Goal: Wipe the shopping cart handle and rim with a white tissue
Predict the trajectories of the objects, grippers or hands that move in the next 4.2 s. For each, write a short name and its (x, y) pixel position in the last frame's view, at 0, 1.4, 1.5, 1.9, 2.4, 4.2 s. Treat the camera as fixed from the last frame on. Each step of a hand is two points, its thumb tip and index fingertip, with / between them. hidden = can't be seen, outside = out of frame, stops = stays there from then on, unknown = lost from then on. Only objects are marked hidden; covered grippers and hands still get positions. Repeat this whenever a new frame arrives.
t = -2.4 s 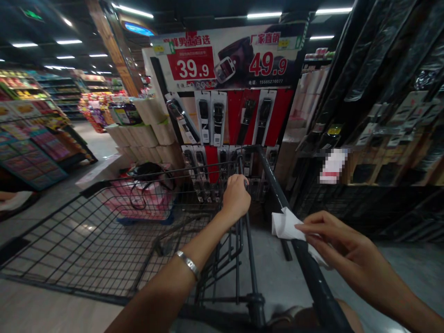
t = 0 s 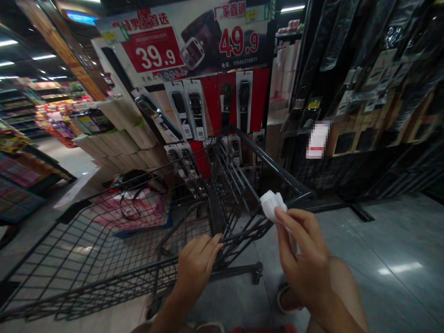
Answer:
white tissue: (273, 206) (261, 227) (260, 230) (283, 217) (259, 231) (276, 216)
left hand: (218, 245)/(222, 237) (232, 228)/(231, 222) (232, 228)/(231, 222) (231, 230)/(230, 223) stops
right hand: (285, 227)/(274, 210) (265, 232)/(259, 231) (266, 238)/(260, 236) (286, 222)/(291, 216) (264, 230)/(267, 229) (278, 220)/(282, 208)

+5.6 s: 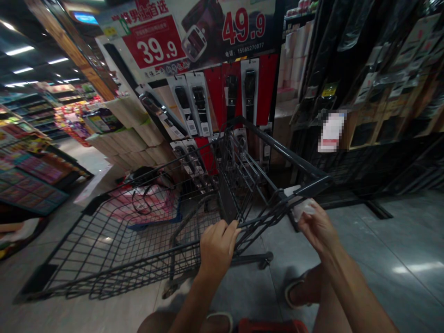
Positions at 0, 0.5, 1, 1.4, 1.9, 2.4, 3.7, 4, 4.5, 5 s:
white tissue: (298, 204) (290, 213) (291, 210) (290, 223) (283, 229) (263, 243) (258, 242) (271, 243) (255, 248) (263, 236)
right hand: (301, 206)/(304, 203) (290, 210)/(290, 210) (292, 209)/(289, 206) (290, 223)/(287, 220) (283, 228)/(281, 228) (266, 241)/(265, 240) (261, 242)/(260, 241) (273, 247)/(275, 244) (259, 250)/(255, 247) (264, 236)/(267, 232)

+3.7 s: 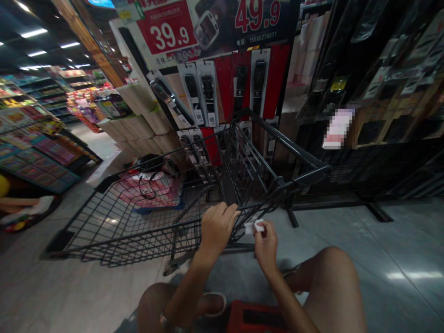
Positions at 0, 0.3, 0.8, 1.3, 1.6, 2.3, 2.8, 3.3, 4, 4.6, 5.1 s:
white tissue: (255, 228) (267, 228) (251, 232) (259, 222) (252, 235) (257, 225) (247, 239) (255, 228) (257, 233) (246, 239) (256, 224)
left hand: (238, 211)/(235, 209) (238, 212)/(235, 210) (239, 211)/(236, 210) (238, 212)/(236, 209) (238, 212)/(236, 209) (204, 223)/(205, 214) (204, 221)/(207, 216) stops
right hand: (257, 228)/(257, 227) (268, 232)/(270, 230) (254, 234)/(251, 231) (261, 221)/(264, 218) (253, 231)/(255, 230) (260, 222)/(258, 220) (248, 236)/(247, 235) (256, 226)/(256, 224) (258, 231)/(258, 229) (247, 234)/(247, 232) (256, 224)/(259, 221)

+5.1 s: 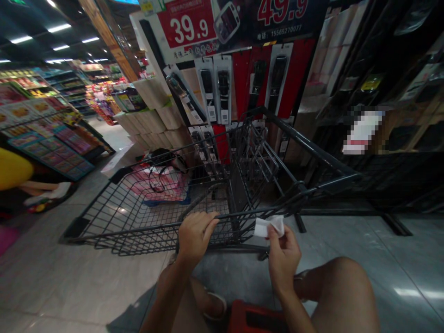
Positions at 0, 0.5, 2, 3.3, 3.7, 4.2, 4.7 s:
white tissue: (269, 227) (253, 237) (241, 218) (250, 224) (247, 227) (255, 220) (249, 223)
right hand: (270, 227)/(272, 224) (256, 237)/(256, 235) (246, 229)/(236, 216) (254, 229)/(250, 217) (250, 236)/(248, 218) (257, 221)/(256, 218) (252, 224)/(250, 231)

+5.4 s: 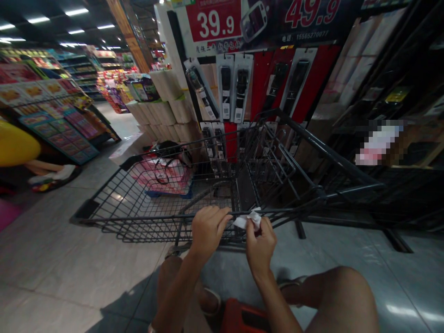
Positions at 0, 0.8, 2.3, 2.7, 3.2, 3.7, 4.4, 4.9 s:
white tissue: (248, 219) (251, 220) (246, 228) (239, 221) (234, 227) (231, 221) (230, 228) (229, 222)
left hand: (231, 215)/(230, 213) (231, 215)/(231, 213) (206, 219)/(208, 210) stops
right hand: (252, 220)/(249, 228) (252, 219)/(249, 227) (248, 229)/(245, 232) (241, 220)/(238, 226) (236, 229)/(243, 227) (227, 221)/(226, 224) (231, 229)/(230, 228) (229, 222)/(227, 230)

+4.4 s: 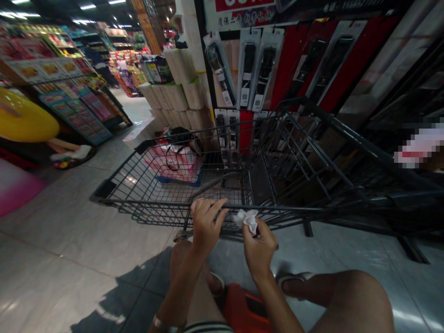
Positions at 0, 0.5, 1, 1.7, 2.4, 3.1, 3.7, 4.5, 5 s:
white tissue: (247, 220) (247, 213) (282, 229) (287, 214) (296, 225) (252, 219) (260, 218) (246, 217) (269, 221)
left hand: (226, 207)/(226, 200) (226, 207)/(226, 201) (226, 207)/(226, 201) (226, 206)/(226, 202) (227, 206)/(225, 201) (228, 211)/(225, 200) (228, 210)/(225, 199) (228, 210)/(227, 200) (239, 215)/(237, 205)
right hand: (249, 221)/(246, 220) (246, 214)/(244, 222) (280, 233)/(286, 227) (284, 220)/(285, 214) (289, 231)/(294, 227) (248, 223)/(248, 217) (263, 224)/(258, 219) (247, 223)/(243, 216) (271, 225)/(267, 222)

